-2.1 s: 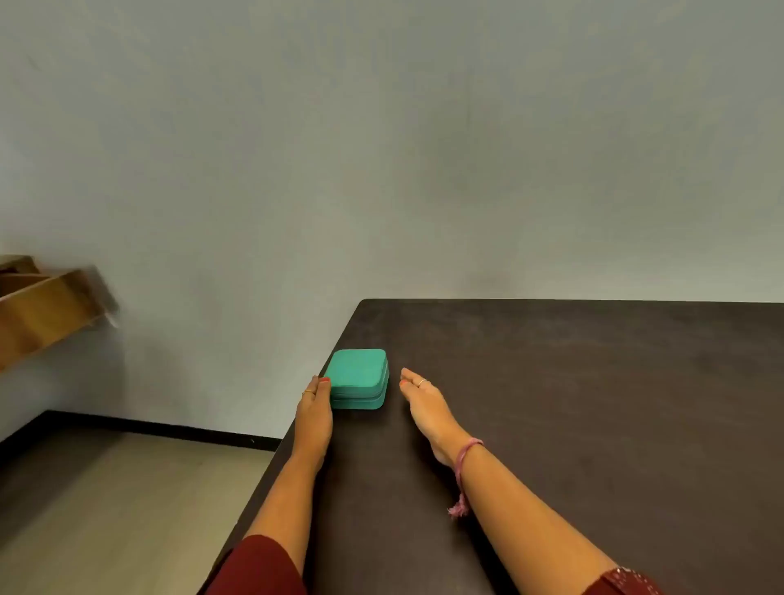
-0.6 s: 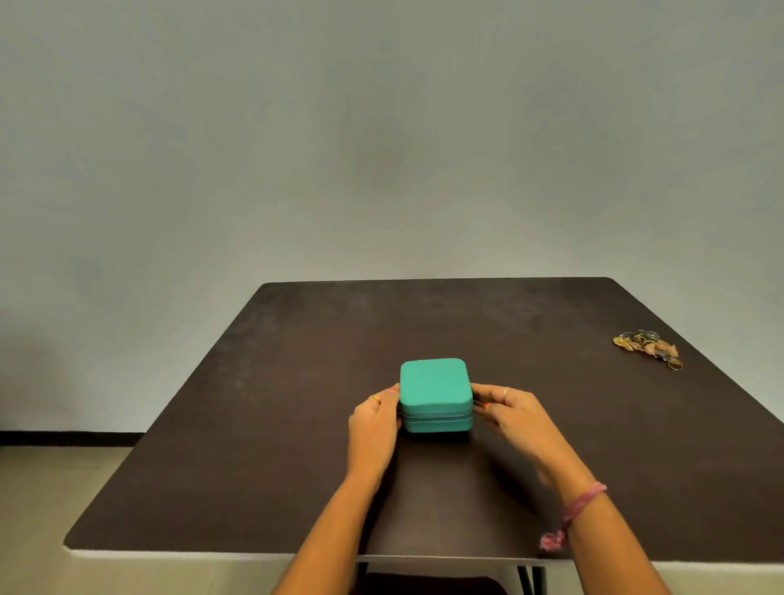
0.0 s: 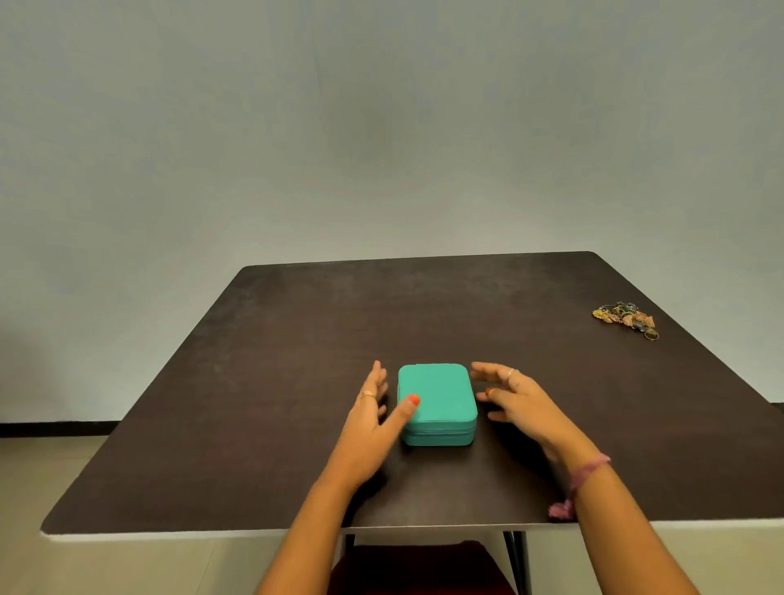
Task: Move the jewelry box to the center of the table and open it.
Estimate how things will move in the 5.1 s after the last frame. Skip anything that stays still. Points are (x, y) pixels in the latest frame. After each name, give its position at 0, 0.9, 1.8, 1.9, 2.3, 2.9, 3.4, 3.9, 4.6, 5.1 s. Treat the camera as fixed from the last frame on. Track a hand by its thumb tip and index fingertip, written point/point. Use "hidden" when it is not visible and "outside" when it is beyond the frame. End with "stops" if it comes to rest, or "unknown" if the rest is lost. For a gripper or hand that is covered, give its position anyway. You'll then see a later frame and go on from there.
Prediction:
left hand: (420, 398)/(382, 360) (447, 444)/(410, 360) (450, 443)/(407, 361) (452, 443)/(405, 360) (442, 467)/(396, 406) (405, 433)/(403, 441) (440, 455)/(401, 426) (382, 412)/(390, 404) (389, 369)/(394, 348) (385, 389)/(396, 359)
right hand: (490, 391)/(469, 367) (456, 370)/(442, 373) (465, 450)/(462, 447) (449, 474)/(450, 472) (474, 389)/(474, 410) (444, 378)/(440, 354) (444, 380)/(440, 354) (445, 381)/(440, 356) (432, 398)/(439, 352) (454, 435)/(438, 368)

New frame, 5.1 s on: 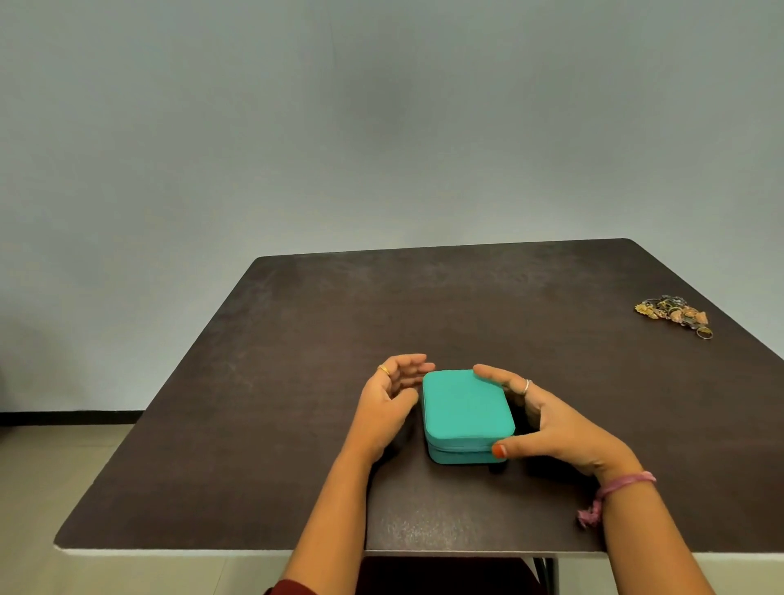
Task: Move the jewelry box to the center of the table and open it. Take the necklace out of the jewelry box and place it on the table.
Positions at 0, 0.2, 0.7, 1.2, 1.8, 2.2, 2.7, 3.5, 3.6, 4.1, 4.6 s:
teal jewelry box: (467, 415) (467, 414) (456, 395) (450, 395) stops
gold beaded necklace with pearl: hidden hidden (472, 391) (472, 391) (468, 387) (475, 374) (510, 352) (573, 335) (581, 350) (557, 408) (532, 428)
left hand: (411, 394)/(423, 361) (416, 390)/(420, 354) (418, 373)/(421, 368) (419, 380)/(420, 341) (417, 380)/(418, 344) (419, 376)/(422, 353) (444, 343)/(454, 321) (555, 413)/(570, 403) (562, 433)/(575, 422) (561, 482)/(562, 472) (547, 489)/(541, 495)
right hand: (493, 450)/(471, 374) (489, 387)/(476, 359) (496, 324)/(473, 368) (473, 343)/(476, 334) (469, 337)/(474, 334) (482, 303)/(480, 304) (513, 263)/(509, 270) (599, 220)/(598, 223) (595, 230)/(595, 233) (542, 321)/(528, 314) (520, 360)/(507, 356)

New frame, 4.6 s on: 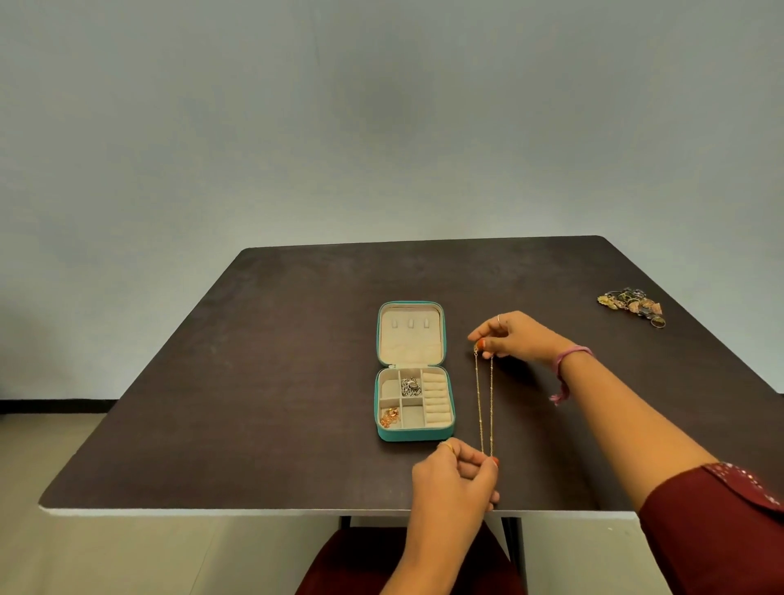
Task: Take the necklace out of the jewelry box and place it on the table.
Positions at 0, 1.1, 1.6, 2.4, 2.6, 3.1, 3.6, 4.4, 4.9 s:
silver necklace with oval pendant: (410, 388) (410, 388) (410, 388) (410, 388) (410, 388) (410, 388) (410, 388) (406, 385) (404, 358)
left hand: (493, 454)/(487, 460) (502, 457)/(493, 452) (458, 440)/(455, 447) (503, 487)/(502, 464) (503, 489)/(500, 459) (506, 492)/(496, 477) (453, 443)/(456, 427) (349, 404)/(350, 393) (411, 325)/(410, 310)
right hand: (483, 344)/(472, 341) (473, 345)/(465, 342) (482, 332)/(468, 330) (462, 337)/(472, 338) (466, 334)/(472, 337) (469, 341)/(471, 339) (445, 315)/(442, 317) (406, 381)/(416, 378) (410, 316)/(409, 321)

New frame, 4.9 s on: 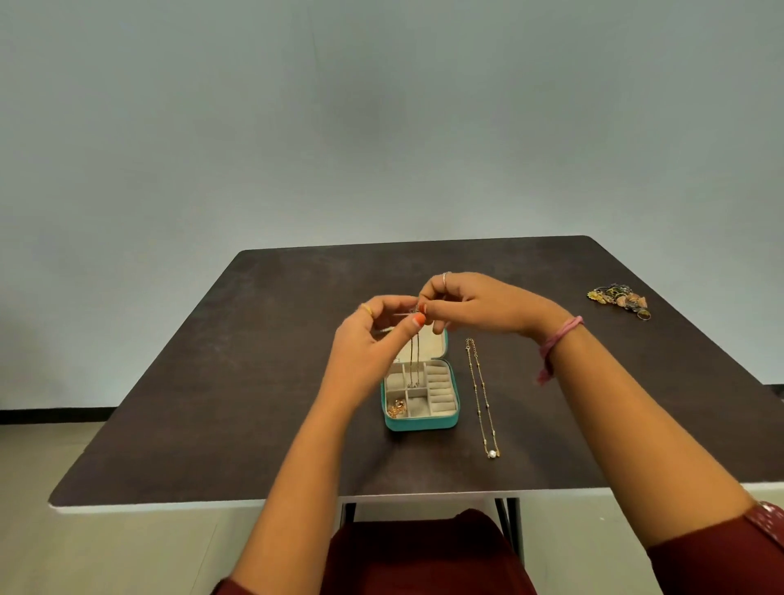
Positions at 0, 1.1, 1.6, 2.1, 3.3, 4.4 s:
silver necklace with oval pendant: (414, 347) (432, 312) (439, 300) (424, 268) (504, 360) (517, 362)
left hand: (421, 316)/(420, 301) (430, 247)/(433, 243) (420, 219)/(417, 215) (345, 163)/(335, 161) (453, 432)/(445, 426) (496, 462)/(492, 458)
right hand: (419, 308)/(417, 313) (435, 309)/(426, 299) (454, 294)/(446, 304) (499, 278)/(497, 276) (546, 282)/(537, 271) (535, 284)/(525, 274)

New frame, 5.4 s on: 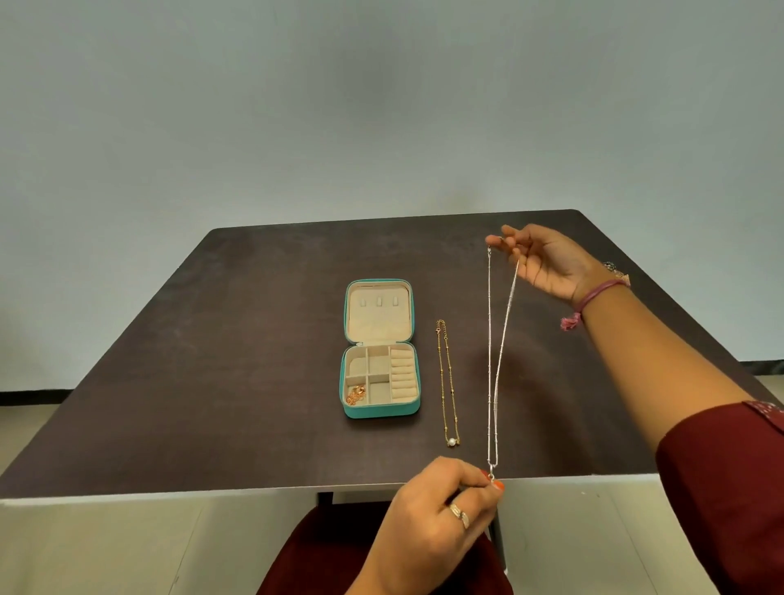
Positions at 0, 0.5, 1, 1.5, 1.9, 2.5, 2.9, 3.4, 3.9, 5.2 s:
silver necklace with oval pendant: (496, 362) (485, 361) (476, 361) stops
thin rose-gold necklace: (355, 394) (355, 394) (355, 394) (355, 394) (355, 394) (355, 394) (353, 393) hidden hidden (360, 321)
left hand: (497, 493)/(497, 478) (500, 459)/(500, 463) (508, 452)/(493, 439) (507, 448)/(494, 437) (504, 463)/(498, 453) (314, 392)/(313, 367) (314, 398)/(316, 379) (315, 404)/(322, 386) (317, 405)/(324, 390) (354, 271)/(363, 247)
right hand: (511, 239)/(501, 233) (472, 262)/(462, 258) (456, 278)/(454, 275) (456, 282)/(454, 281) (463, 273)/(456, 272) (371, 347)/(366, 348) (346, 375)/(348, 374) (345, 368)/(347, 364) (349, 377)/(352, 365) (373, 272)/(362, 239)

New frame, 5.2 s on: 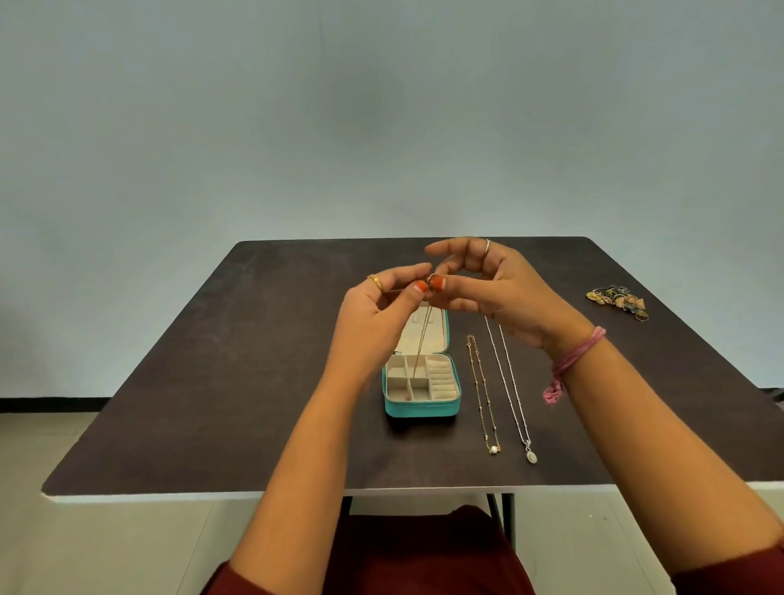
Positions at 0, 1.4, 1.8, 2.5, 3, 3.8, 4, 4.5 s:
thin rose-gold necklace: (424, 329) (435, 261) (446, 267) (454, 295) (455, 319) (461, 337) (475, 339) (507, 327)
left hand: (422, 282)/(431, 261) (350, 197)/(353, 195) (355, 250)/(359, 248) (380, 290)/(386, 290) (368, 338)/(372, 337) (366, 382)/(356, 367) (393, 388)/(389, 369) (437, 390)/(441, 378)
right hand: (438, 284)/(427, 254) (511, 283)/(499, 283) (539, 270)/(546, 256) (535, 281)/(526, 245) (535, 293)/(516, 264) (539, 297)/(530, 286) (547, 283)/(540, 271) (584, 257)/(570, 241)

